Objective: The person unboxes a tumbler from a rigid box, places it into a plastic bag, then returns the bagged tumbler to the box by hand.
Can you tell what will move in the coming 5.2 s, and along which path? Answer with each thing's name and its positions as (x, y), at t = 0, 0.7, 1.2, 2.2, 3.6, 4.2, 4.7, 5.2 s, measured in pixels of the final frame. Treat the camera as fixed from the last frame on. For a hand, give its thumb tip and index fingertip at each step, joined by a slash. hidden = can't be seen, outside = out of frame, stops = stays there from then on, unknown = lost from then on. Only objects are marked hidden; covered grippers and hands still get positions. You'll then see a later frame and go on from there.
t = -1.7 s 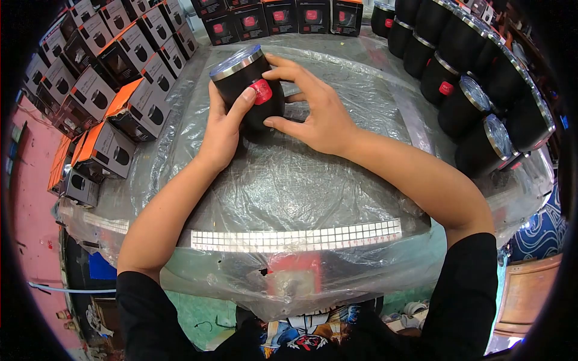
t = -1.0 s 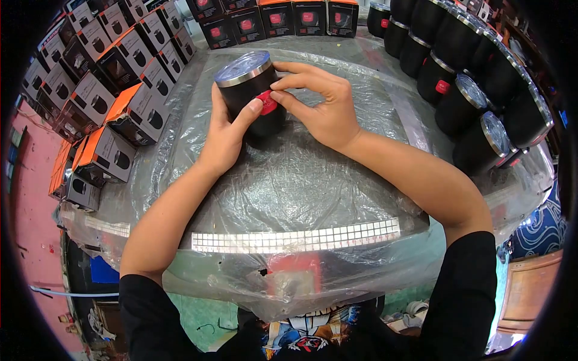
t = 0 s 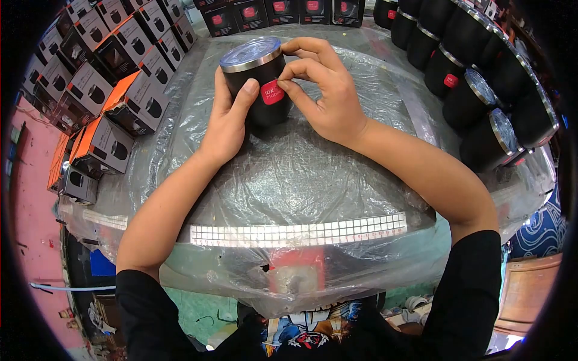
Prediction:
left hand: (251, 77)/(245, 58) (251, 76)/(245, 57) (248, 74)/(243, 56) (231, 64)/(246, 63) (236, 63)/(242, 59) (226, 62)/(244, 61) stops
right hand: (282, 85)/(287, 78) (280, 89)/(285, 81) (278, 93)/(282, 85) (272, 102)/(273, 87) (277, 93)/(281, 86) (293, 62)/(291, 58) (403, 173)/(395, 148) (409, 189)/(412, 181)

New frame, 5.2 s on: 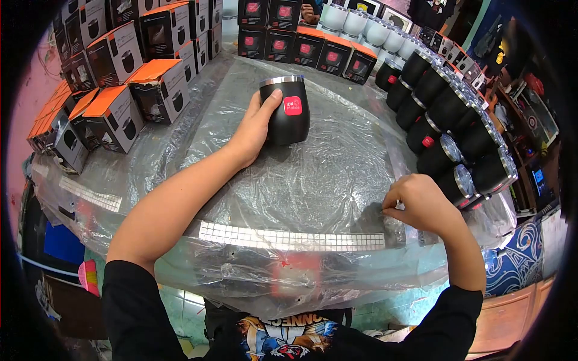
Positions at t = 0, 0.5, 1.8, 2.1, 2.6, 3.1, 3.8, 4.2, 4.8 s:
black tumbler with red logo and clear lid: (285, 110) (285, 112) (369, 117) (374, 117) (382, 112) (369, 113) (386, 121) stops
black and grey cardboard box with orange lid: (115, 56) (115, 56) (116, 57) (120, 52) (116, 34) (301, 40) (322, 123) (320, 127) (319, 130)
left hand: (278, 88)/(278, 91) (280, 91)/(282, 92) (116, 52)/(101, 36) (122, 49)/(105, 32) (114, 35)/(94, 20) (285, 72)/(272, 8) (323, 162)/(353, 142) (325, 166)/(354, 142) (326, 167)/(353, 139)
right hand: (389, 215)/(392, 209) (394, 202)/(387, 183) (343, 122)/(362, 107) (345, 120)/(366, 108) (352, 118)/(379, 100) (344, 125)/(374, 100) (345, 147)/(364, 105) (348, 149)/(355, 110) (348, 148)/(354, 115)

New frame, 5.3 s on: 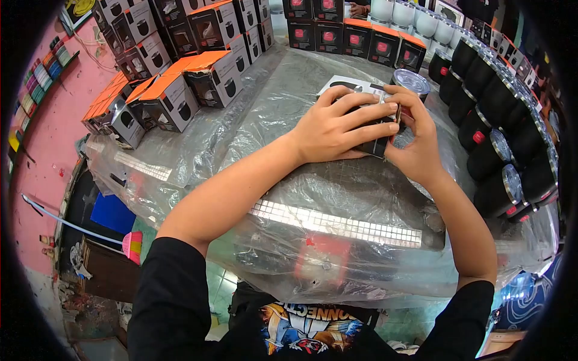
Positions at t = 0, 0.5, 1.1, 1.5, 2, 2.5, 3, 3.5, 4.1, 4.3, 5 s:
black and grey cardboard box with orange lid: (359, 114) (356, 112) (357, 109) (360, 111) (359, 113) (357, 115) (349, 106) (350, 107) (359, 108) (361, 108) (360, 87)
left hand: (367, 153)/(392, 128) (365, 154)/(387, 124) (366, 150)/(387, 124) (367, 148)/(386, 113) (366, 151)/(382, 113) (360, 152)/(380, 117) (357, 135)/(368, 94) (355, 133)/(361, 85) (357, 133)/(364, 88) (357, 134)/(369, 91) (346, 118)/(356, 76)
right hand: (384, 137)/(388, 102) (383, 137)/(385, 98) (387, 134)/(387, 98) (390, 130)/(389, 95) (388, 131)/(402, 108) (387, 129)/(414, 115) (406, 114)/(404, 107) (398, 128)/(385, 112) (393, 143)/(378, 93) (391, 142)/(383, 89) (386, 139)/(382, 118)

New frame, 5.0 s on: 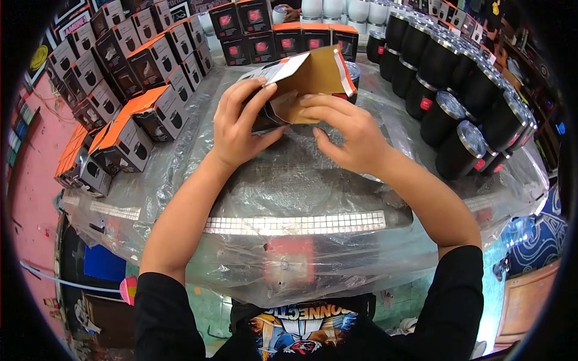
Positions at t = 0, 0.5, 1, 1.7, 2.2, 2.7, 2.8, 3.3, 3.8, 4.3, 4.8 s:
black and grey cardboard box with orange lid: (280, 92) (280, 98) (242, 86) (236, 97) stops
translucent plastic bag: hidden hidden (313, 72) (319, 113) (311, 126) (300, 128) (301, 126) (298, 140) (303, 161) (302, 137) (295, 129)
left hand: (278, 123)/(272, 83) (289, 135)/(303, 106) (256, 94)/(212, 67) (297, 137)/(306, 107) (294, 141)/(295, 127) (293, 125)/(287, 103) (294, 125)/(291, 102) (295, 140)/(306, 120) (295, 140)/(312, 116) (296, 124)/(294, 104) (280, 121)/(277, 100)
right hand: (317, 133)/(306, 114) (318, 130)/(309, 115) (341, 83)/(345, 65) (339, 85)/(336, 76) (343, 83)/(330, 78) (326, 100)/(324, 84) (320, 112)/(321, 91) (308, 151)/(299, 142) (308, 152)/(300, 140) (309, 143)/(315, 139) (308, 138)/(309, 127)

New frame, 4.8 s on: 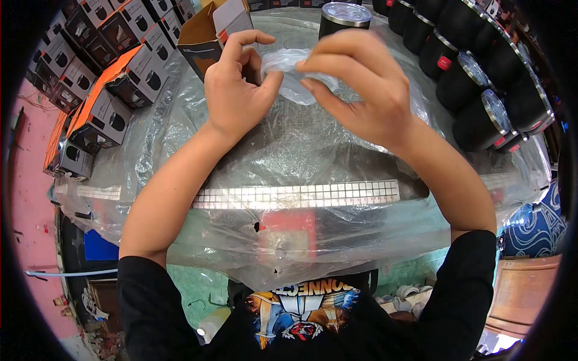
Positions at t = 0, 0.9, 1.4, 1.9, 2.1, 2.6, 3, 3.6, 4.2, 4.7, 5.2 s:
translucent plastic bag: (291, 75) (298, 46) (320, 45) (317, 46) (318, 44) (322, 51) (319, 63) (323, 63) (323, 58) (321, 50) (323, 50)
left hand: (272, 68)/(267, 41) (312, 106)/(324, 100) (286, 57)/(272, 38) (272, 45)/(277, 44) (268, 44)/(273, 47) (259, 41)/(280, 46) (280, 54)/(278, 46) (296, 70)/(296, 61) (285, 54)/(287, 53) (268, 43)/(269, 44) (269, 42)/(265, 36)
right hand: (309, 86)/(310, 71) (309, 78)/(301, 32) (338, 43)/(333, 3) (321, 49)/(334, 2) (324, 47)/outside (329, 70)/(329, 7) (323, 90)/(313, 30) (312, 99)/(309, 32) (319, 91)/(319, 20) (332, 82)/(326, 20) (335, 82)/(323, 25)

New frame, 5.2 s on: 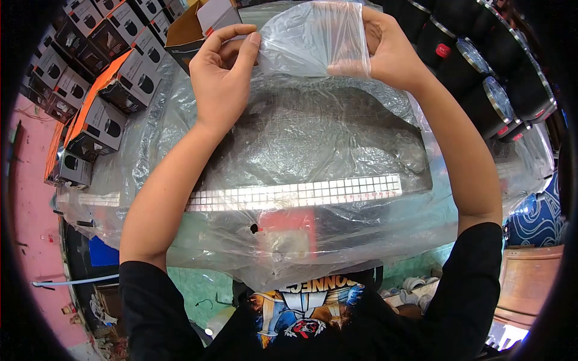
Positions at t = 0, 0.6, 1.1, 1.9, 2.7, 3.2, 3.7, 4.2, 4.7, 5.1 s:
translucent plastic bag: (314, 42) (319, 40) (314, 41) (305, 55) (298, 67) (298, 89) (303, 95) (306, 91) (299, 68) (301, 67)
left hand: (256, 37)/(253, 31) (264, 42)/(243, 28) (256, 41)/(233, 24) (251, 44)/(238, 35) (302, 102)/(289, 14) (299, 131)/(301, 30) (293, 154)/(315, 49) (292, 140)/(313, 48) (287, 120)/(286, 32) (289, 120)/(288, 31)
right hand: (328, 74)/(313, 15) (334, 70)/(319, 12) (334, 70)/(316, 15) (330, 75)/(311, 23) (317, 86)/(303, 47) (325, 86)/(311, 79) (329, 111)/(309, 90) (335, 101)/(313, 73) (352, 21)/(353, 4) (336, 32)/outside

